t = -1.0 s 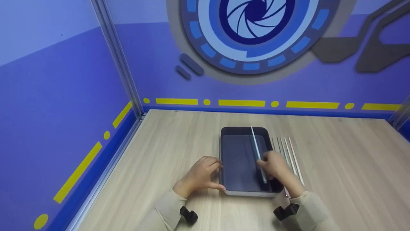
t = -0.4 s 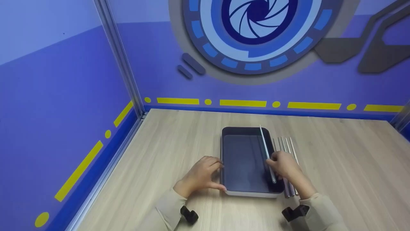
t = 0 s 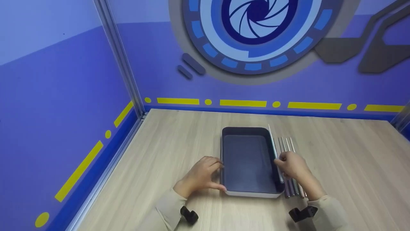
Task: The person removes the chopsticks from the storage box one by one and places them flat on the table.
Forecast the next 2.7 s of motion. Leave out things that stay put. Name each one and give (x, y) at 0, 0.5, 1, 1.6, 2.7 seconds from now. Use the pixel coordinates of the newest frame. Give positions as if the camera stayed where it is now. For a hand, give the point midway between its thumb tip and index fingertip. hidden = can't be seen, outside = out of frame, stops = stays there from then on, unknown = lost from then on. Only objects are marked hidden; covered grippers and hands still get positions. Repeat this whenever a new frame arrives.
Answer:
silver metal chopstick: (275, 154) (284, 156) (293, 161) (301, 165) (303, 166)
right hand: (280, 165) (288, 168) (298, 173) (304, 176) (308, 179)

